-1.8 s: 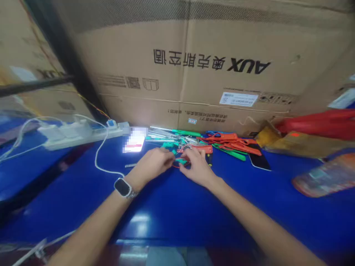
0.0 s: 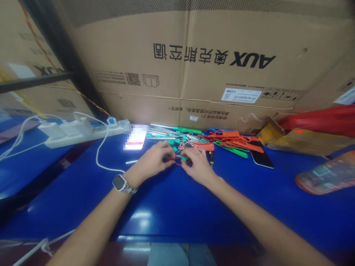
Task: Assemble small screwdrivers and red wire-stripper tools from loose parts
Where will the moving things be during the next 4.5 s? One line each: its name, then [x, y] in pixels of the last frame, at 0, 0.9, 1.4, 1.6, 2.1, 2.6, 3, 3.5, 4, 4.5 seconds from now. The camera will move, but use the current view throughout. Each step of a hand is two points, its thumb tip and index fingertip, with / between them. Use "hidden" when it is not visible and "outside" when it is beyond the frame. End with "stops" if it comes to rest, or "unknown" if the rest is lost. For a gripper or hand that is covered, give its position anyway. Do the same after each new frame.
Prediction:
left hand: [175, 160]/[174, 159] [175, 161]/[177, 164] [178, 162]/[179, 165] [179, 165]/[179, 164] [178, 165]/[177, 167] [177, 156]/[178, 154] [178, 158]/[181, 160] [178, 160]/[178, 161] [179, 160]/[178, 163] [171, 166]/[175, 168]
right hand: [183, 161]/[180, 158] [182, 159]/[182, 162] [187, 157]/[184, 161] [186, 156]/[183, 160] [184, 157]/[183, 162] [187, 164]/[181, 161] [187, 163]/[183, 156] [186, 164]/[184, 164] stops

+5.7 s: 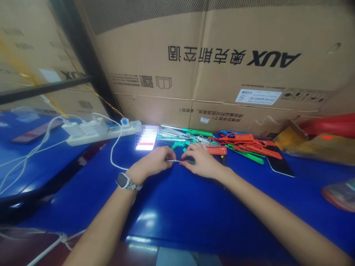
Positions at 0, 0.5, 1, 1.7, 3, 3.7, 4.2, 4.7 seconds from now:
left hand: [171, 163]/[175, 162] [173, 163]/[177, 160] [172, 163]/[177, 160] [172, 163]/[177, 160] [181, 163]/[183, 165] [178, 162]/[180, 161] [177, 162]/[182, 164] [176, 164]/[177, 163]
right hand: [183, 163]/[182, 161] [183, 160]/[182, 161] [186, 161]/[184, 162] [186, 161]/[185, 163] [192, 163]/[185, 156] [190, 164]/[185, 160] [190, 163]/[185, 160] [185, 163]/[183, 160]

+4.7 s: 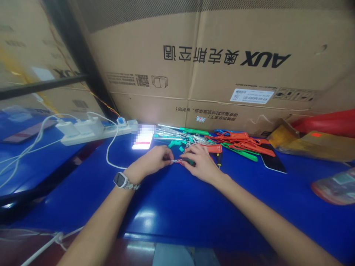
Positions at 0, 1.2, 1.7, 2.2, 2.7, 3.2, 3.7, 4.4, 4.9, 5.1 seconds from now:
red plastic handle shell (base half): [192, 163] [197, 163] [199, 163] [198, 163] [198, 162] [198, 162] [197, 162] [200, 163] stops
thin silver metal tube: [172, 161] [177, 161] [174, 158] [174, 158] [174, 158] [149, 156] [174, 159] [177, 159] [159, 156] [160, 156]
left hand: [172, 162]/[173, 162] [179, 161]/[179, 162] [178, 160]/[180, 163] [177, 158]/[181, 162] [176, 158]/[178, 163] [175, 161]/[179, 165] [178, 162]/[180, 161] [183, 164]/[182, 161] [199, 160]/[195, 162] [199, 158]/[196, 163]
right hand: [181, 162]/[179, 158] [185, 162]/[180, 161] [185, 161]/[180, 159] [185, 160]/[180, 159] [185, 159]/[180, 159] [185, 160]/[179, 158] [209, 155]/[201, 156] [210, 159]/[206, 159] [203, 162]/[202, 160] [203, 161]/[202, 160]

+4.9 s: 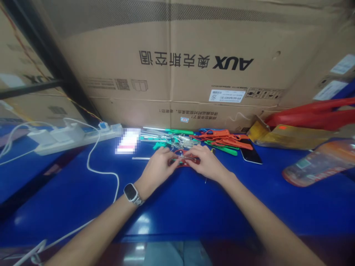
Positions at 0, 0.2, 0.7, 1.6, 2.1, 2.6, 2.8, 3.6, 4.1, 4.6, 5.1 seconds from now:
red plastic handle shell (cover half): [186, 152] [186, 152] [186, 152] [186, 152] [186, 152] [186, 152] [186, 152] [186, 152] [186, 152] [186, 152] [177, 141]
left hand: [181, 159]/[179, 161] [181, 157]/[179, 162] [182, 160]/[181, 161] [184, 165]/[187, 161] [179, 166]/[181, 157] [175, 167]/[175, 161] [175, 167]/[173, 163] [174, 168]/[171, 163] [174, 167]/[172, 161] [173, 154]/[171, 155] [162, 141]/[165, 139]
right hand: [186, 161]/[185, 159] [186, 160]/[184, 159] [187, 161]/[185, 159] [191, 162]/[185, 161] [192, 163]/[186, 162] [189, 164]/[185, 162] [188, 163]/[185, 163] [186, 162]/[184, 162] [191, 157]/[191, 160] [186, 154]/[186, 150] [186, 148]/[183, 143]

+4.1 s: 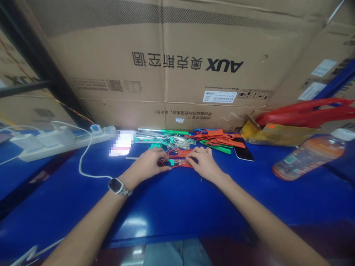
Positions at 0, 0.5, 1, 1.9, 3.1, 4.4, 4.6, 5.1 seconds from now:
red plastic handle shell (base half): [181, 163] [180, 163] [180, 163] [173, 164] [176, 165] [177, 157] [176, 151] [164, 161]
red plastic handle shell (cover half): [183, 153] [182, 152] [176, 142] [173, 160] [176, 161] [177, 154] [176, 148] [167, 159]
thin silver metal tube: [133, 158] [131, 158] [131, 158] [152, 159] [128, 162] [144, 138] [146, 135] [136, 127]
left hand: [171, 168]/[168, 162] [169, 155]/[167, 156] [158, 142]/[160, 140] [152, 159]/[160, 156] [166, 162]/[166, 164] [165, 156]/[167, 152] [162, 145]/[158, 140] [160, 136]/[159, 148]
right hand: [187, 157]/[187, 160] [182, 155]/[182, 151] [182, 148]/[179, 143] [168, 168]/[166, 158] [169, 167]/[172, 163] [175, 160]/[170, 156] [174, 154]/[171, 149] [161, 166]/[162, 164]

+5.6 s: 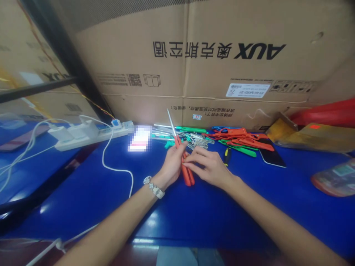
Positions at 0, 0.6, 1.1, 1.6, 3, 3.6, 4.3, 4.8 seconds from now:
red plastic handle shell (base half): [185, 170] [183, 168] [180, 161] [179, 159] [180, 162] [162, 178] [144, 171] [133, 168]
red plastic handle shell (cover half): [189, 169] [187, 168] [182, 158] [181, 157] [181, 160] [161, 181] [143, 173] [133, 168]
thin silver metal tube: [171, 123] [172, 124] [157, 122] [151, 119] [161, 120] [202, 123] [168, 128] [185, 138]
left hand: [191, 140]/[184, 150] [190, 140]/[186, 151] [178, 134]/[176, 144] [173, 130]/[172, 142] [176, 128]/[179, 142] [198, 148]/[187, 157] [159, 141]/[156, 150] [171, 150]/[167, 156]
right hand: [186, 164]/[184, 165] [184, 159]/[186, 163] [182, 166]/[189, 160] [178, 169]/[182, 162] [180, 163]/[178, 170] [193, 136]/[193, 143] [173, 147]/[172, 144] [200, 131]/[199, 137]

